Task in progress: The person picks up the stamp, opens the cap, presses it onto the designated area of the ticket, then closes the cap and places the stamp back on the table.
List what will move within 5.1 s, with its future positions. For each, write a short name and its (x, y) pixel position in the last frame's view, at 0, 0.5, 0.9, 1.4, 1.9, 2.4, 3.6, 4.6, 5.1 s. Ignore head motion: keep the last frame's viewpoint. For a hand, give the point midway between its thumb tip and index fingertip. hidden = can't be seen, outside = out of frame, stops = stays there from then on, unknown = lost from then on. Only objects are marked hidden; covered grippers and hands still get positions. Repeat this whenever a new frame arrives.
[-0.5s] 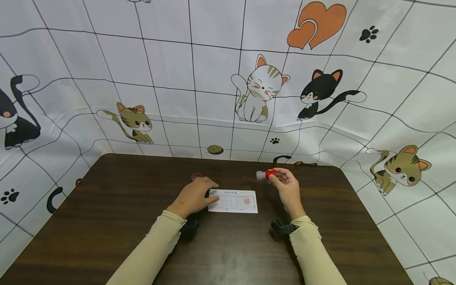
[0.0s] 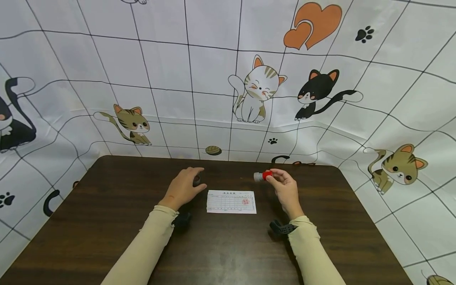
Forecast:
red and grey stamp: (264, 177) (263, 177) (263, 177) (263, 177) (262, 176) (260, 176) (257, 177) (254, 177) (249, 179)
round translucent stamp cap: (195, 179) (194, 180) (195, 180) (195, 180) (200, 178) (203, 177) (205, 177) (211, 178) (213, 178)
left hand: (203, 177) (195, 177) (195, 180) (196, 180) (201, 178) (203, 178) (207, 176) (210, 178) (212, 177)
right hand: (265, 173) (263, 174) (264, 173) (263, 173) (263, 173) (262, 173) (260, 174) (256, 174) (252, 176)

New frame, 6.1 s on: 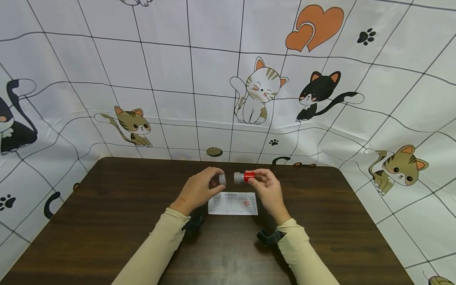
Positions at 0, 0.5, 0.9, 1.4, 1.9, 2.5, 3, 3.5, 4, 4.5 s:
red and grey stamp: (244, 177) (241, 178) (239, 179) (239, 179) (238, 182) (244, 185) (263, 176) (271, 174) (268, 174) hidden
round translucent stamp cap: (222, 180) (225, 180) (226, 180) (227, 181) (230, 182) (235, 185) (256, 178) (264, 177) (263, 177) hidden
left hand: (221, 181) (224, 181) (226, 182) (226, 182) (228, 183) (230, 185) (217, 196) (219, 203) (224, 206) unknown
right hand: (248, 177) (245, 177) (243, 178) (243, 178) (238, 181) (243, 183) (263, 174) (269, 172) (267, 171) unknown

